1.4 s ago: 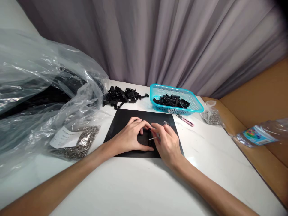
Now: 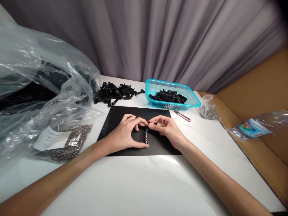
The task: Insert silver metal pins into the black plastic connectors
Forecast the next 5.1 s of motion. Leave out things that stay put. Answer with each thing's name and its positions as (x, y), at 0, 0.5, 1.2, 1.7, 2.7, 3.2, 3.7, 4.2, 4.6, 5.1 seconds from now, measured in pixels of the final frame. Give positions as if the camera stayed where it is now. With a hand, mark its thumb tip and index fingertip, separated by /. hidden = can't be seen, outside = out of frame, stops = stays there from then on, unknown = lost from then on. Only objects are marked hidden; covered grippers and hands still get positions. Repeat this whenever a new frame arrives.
black plastic connector: (146, 134) (146, 134) (147, 135) (146, 135) (146, 134) (146, 135) (144, 134) (142, 127) (173, 84) hidden
thin metal tool: (156, 123) (159, 121) (161, 127) (152, 126) (150, 126) (157, 123) (155, 128) (148, 131) stops
left hand: (149, 148)/(147, 128) (149, 148)/(149, 127) (149, 148)/(149, 127) (149, 147)/(147, 126) (149, 147)/(148, 127) (148, 147)/(148, 127) (147, 146)/(146, 126) (142, 136)/(143, 119) (141, 125)/(139, 109) (118, 107)/(121, 105)
right hand: (148, 125)/(150, 123) (147, 125)/(150, 123) (164, 117)/(154, 123) (156, 122)/(153, 125) (155, 123)/(150, 127) (162, 116)/(156, 124) (155, 123)/(154, 132) (142, 137)/(145, 141) (171, 98)/(172, 101) (157, 118)/(156, 123)

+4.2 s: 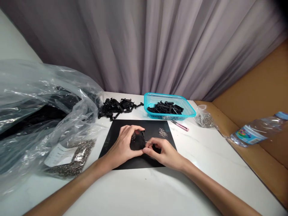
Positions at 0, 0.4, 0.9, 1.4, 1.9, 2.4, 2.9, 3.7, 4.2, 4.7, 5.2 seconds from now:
black plastic connector: (143, 139) (169, 98) hidden hidden hidden hidden hidden hidden hidden hidden hidden
black plastic connector: hidden hidden hidden hidden hidden hidden hidden hidden (121, 107) (134, 128) (130, 126)
thin metal tool: (148, 143) (150, 142) (151, 142) (152, 142) (152, 142) (151, 142) (151, 141) (151, 141) (152, 144) (137, 156) (139, 153)
pile of black plastic connectors: (117, 107) (117, 107) (117, 107) (117, 107) (117, 107) (121, 106) (129, 108) (126, 112) stops
left hand: (144, 148)/(144, 132) (142, 137)/(140, 123) (121, 121)/(124, 119) (119, 123)/(120, 116) (119, 124)/(115, 115) (118, 99)/(108, 99) (129, 104)/(121, 101) (145, 103)/(144, 100) (128, 105)/(125, 104) (131, 122)/(133, 122) (135, 127)/(126, 129)
right hand: (144, 149)/(146, 153) (168, 111)/(170, 113) (157, 130)/(156, 134) (150, 139)/(147, 132) (151, 138)/(148, 135) (150, 138)/(148, 136) (151, 138)/(148, 136) (151, 137)/(149, 137) (150, 138)/(148, 138) (133, 160)/(130, 144) (136, 161)/(132, 145)

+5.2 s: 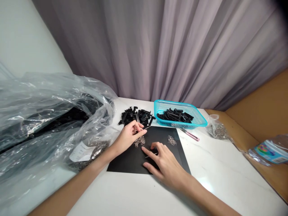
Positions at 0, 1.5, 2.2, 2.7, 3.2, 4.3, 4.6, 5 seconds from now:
black plastic connector: (142, 130) (148, 128) (146, 132) (149, 138) (151, 142) stops
thin metal tool: (149, 156) hidden (155, 160) (164, 151) (167, 149) (161, 151) (159, 153) (161, 151)
left hand: (146, 131)/(138, 131) (148, 129)/(152, 127) (152, 134)/(149, 134) (153, 143)/(151, 140) (155, 150)/(158, 130) (152, 147)/(159, 130) stops
right hand: (146, 164)/(142, 148) (148, 163)/(145, 149) (154, 160)/(149, 155) (161, 146)/(157, 146) (160, 147)/(156, 146) (158, 150)/(153, 149) (158, 150)/(153, 148) (160, 149)/(155, 147)

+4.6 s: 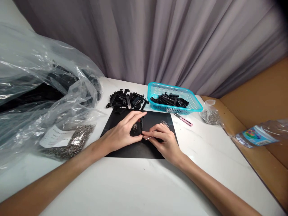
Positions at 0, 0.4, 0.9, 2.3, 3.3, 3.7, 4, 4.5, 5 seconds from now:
black plastic connector: (141, 125) (141, 125) (142, 125) (144, 130) (145, 131) (142, 129) stops
thin metal tool: (148, 139) (150, 137) (150, 142) hidden (155, 133) (158, 132) (149, 134) (147, 135) (146, 136)
left hand: (140, 132)/(148, 114) (142, 132)/(148, 113) (142, 132)/(149, 113) (142, 137)/(152, 120) (145, 138)/(150, 120) (146, 139)/(147, 120) (144, 139)/(144, 122) (144, 139)/(144, 122) (142, 138)/(145, 122)
right hand: (147, 136)/(141, 134) (149, 135)/(143, 133) (147, 137)/(145, 135) (147, 140)/(148, 141) (150, 134)/(155, 138) (159, 125)/(152, 134) (151, 130)/(150, 134) (150, 131)/(148, 135) (149, 134)/(145, 137)

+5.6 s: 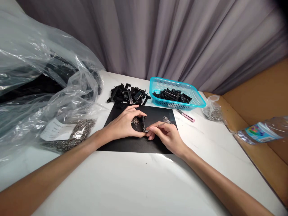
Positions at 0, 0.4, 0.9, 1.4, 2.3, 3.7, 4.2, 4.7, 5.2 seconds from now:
black plastic connector: (144, 124) (143, 124) (142, 123) (143, 123) (144, 124) (147, 131) stops
thin metal tool: (148, 130) (157, 123) (166, 117) (168, 118) (173, 119) (161, 125) (160, 126) (159, 127) (162, 123)
left hand: (144, 133)/(146, 117) (146, 135)/(146, 117) (144, 133)/(145, 117) (145, 132)/(145, 116) (145, 134)/(146, 117) (150, 143)/(152, 122) (151, 143)/(151, 123) (150, 143)/(151, 122) (149, 145)/(151, 123)
right hand: (150, 128)/(146, 133) (176, 109)/(173, 118) (166, 118)/(162, 113) (158, 122)/(157, 117) (167, 118)/(165, 121) (157, 125)/(155, 126) (155, 127)/(155, 128) (156, 127)/(158, 128) (160, 124)/(155, 124)

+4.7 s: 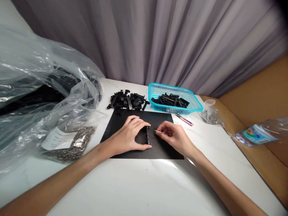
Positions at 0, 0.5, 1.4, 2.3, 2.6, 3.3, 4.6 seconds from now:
thin metal tool: (159, 132) (162, 128) (158, 128) (158, 130) (156, 131) (155, 134) (156, 127)
right hand: (157, 132)/(158, 133) (160, 128)/(155, 129) (153, 128)/(152, 128) (154, 129)/(152, 130) (155, 130)/(153, 132) (156, 133)/(152, 134) (161, 122)/(156, 128)

